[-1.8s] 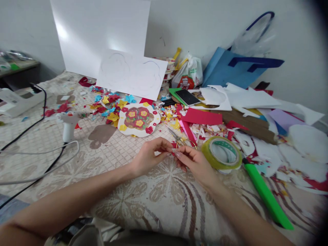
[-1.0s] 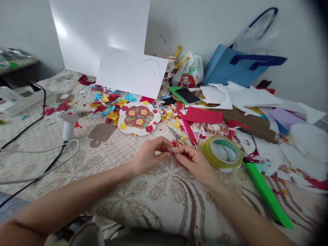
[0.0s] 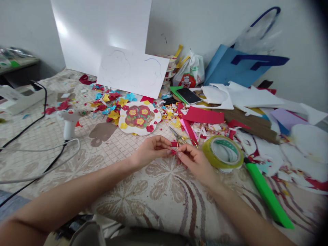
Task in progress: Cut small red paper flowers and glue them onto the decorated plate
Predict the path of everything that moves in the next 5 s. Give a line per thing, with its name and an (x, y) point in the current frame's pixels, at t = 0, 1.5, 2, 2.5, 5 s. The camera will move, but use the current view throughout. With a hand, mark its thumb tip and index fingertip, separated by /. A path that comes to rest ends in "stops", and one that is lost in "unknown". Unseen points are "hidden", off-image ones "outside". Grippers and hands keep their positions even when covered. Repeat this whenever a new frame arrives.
narrow red paper strip: (174, 144) (174, 144) (174, 144) (174, 144) (171, 138)
left hand: (173, 154)/(170, 147) (161, 134)/(160, 133) (163, 137)/(158, 146) (168, 138)/(167, 149) (165, 141)/(164, 139)
right hand: (177, 153)/(177, 156) (177, 151)/(177, 156) (184, 145)/(183, 150) (184, 146)/(183, 150) unknown

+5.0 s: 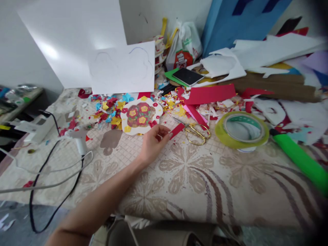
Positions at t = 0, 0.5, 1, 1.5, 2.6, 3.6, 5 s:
narrow red paper strip: (176, 131) (176, 132) (178, 131) (179, 132) (177, 136) (183, 137) (184, 138)
left hand: (171, 136)/(169, 134) (172, 136)/(170, 133) (173, 134)/(169, 133) (173, 140)/(175, 133) (171, 136)/(173, 133) (178, 140)/(174, 140) (178, 142)/(174, 135)

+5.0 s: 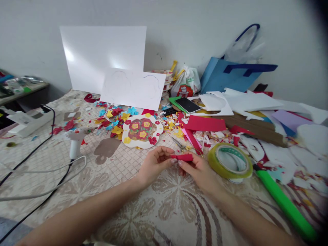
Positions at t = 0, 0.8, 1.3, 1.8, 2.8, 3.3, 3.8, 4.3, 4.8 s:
gold-handled scissors: (182, 147) (182, 147) (182, 147) (182, 147) (182, 147) (182, 147) (186, 149) (189, 147) (197, 150)
left hand: (177, 161)/(173, 154) (178, 161)/(173, 162) (177, 160)/(173, 163) (177, 159)/(173, 164) (176, 158)/(172, 163) (176, 160)/(171, 163) (176, 158)/(171, 163) (177, 159)/(171, 162) (180, 162)/(177, 167)
right hand: (178, 161)/(178, 161) (178, 162)/(177, 163) (178, 162)/(177, 163) (179, 162)/(178, 164) (177, 162)/(177, 168) (184, 159)/(183, 159) (193, 156)/(191, 150) (189, 152)/(189, 157) (186, 155)/(189, 158)

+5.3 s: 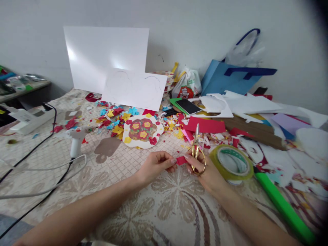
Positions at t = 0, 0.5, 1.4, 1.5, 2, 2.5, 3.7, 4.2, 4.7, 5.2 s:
narrow red paper strip: (180, 161) (180, 160) (172, 140) (175, 142) (177, 145) (178, 147) (182, 153) (184, 156) (189, 166) (183, 154)
gold-handled scissors: (196, 150) (196, 151) (186, 159) (185, 159) (185, 158) (199, 149) (199, 151) (197, 152) (201, 149) (220, 131)
left hand: (178, 161)/(175, 165) (179, 163)/(175, 165) (164, 143)/(163, 146) (166, 145)/(164, 148) (169, 147)/(167, 150) (169, 150)/(168, 151) (173, 155)/(172, 156) (174, 155)/(173, 158) (178, 163)/(178, 165) (174, 153)/(172, 157)
right hand: (186, 154)/(187, 158) (186, 155)/(187, 157) (191, 158)/(179, 168) (190, 158)/(179, 168) (192, 156)/(179, 167) (188, 153)/(190, 156) (186, 156)/(187, 159) (184, 157)/(186, 159) (185, 157)/(189, 154) (218, 139)/(220, 139)

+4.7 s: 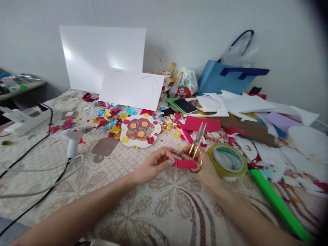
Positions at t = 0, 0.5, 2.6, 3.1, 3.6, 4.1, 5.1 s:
narrow red paper strip: (185, 164) (180, 152) (180, 154) (173, 142) (170, 140) (172, 143) (172, 144)
gold-handled scissors: (196, 147) (215, 129) (228, 127) (195, 159) (179, 166) stops
left hand: (174, 161)/(174, 163) (170, 152)/(169, 155) (170, 153)/(168, 156) (165, 146)/(163, 148) (163, 145)/(161, 147) (166, 148)/(164, 150) (165, 148)/(164, 151)
right hand: (181, 155)/(185, 152) (214, 137)/(215, 137) (213, 133)/(215, 127) (191, 157)/(187, 159) (173, 169)/(181, 180) stops

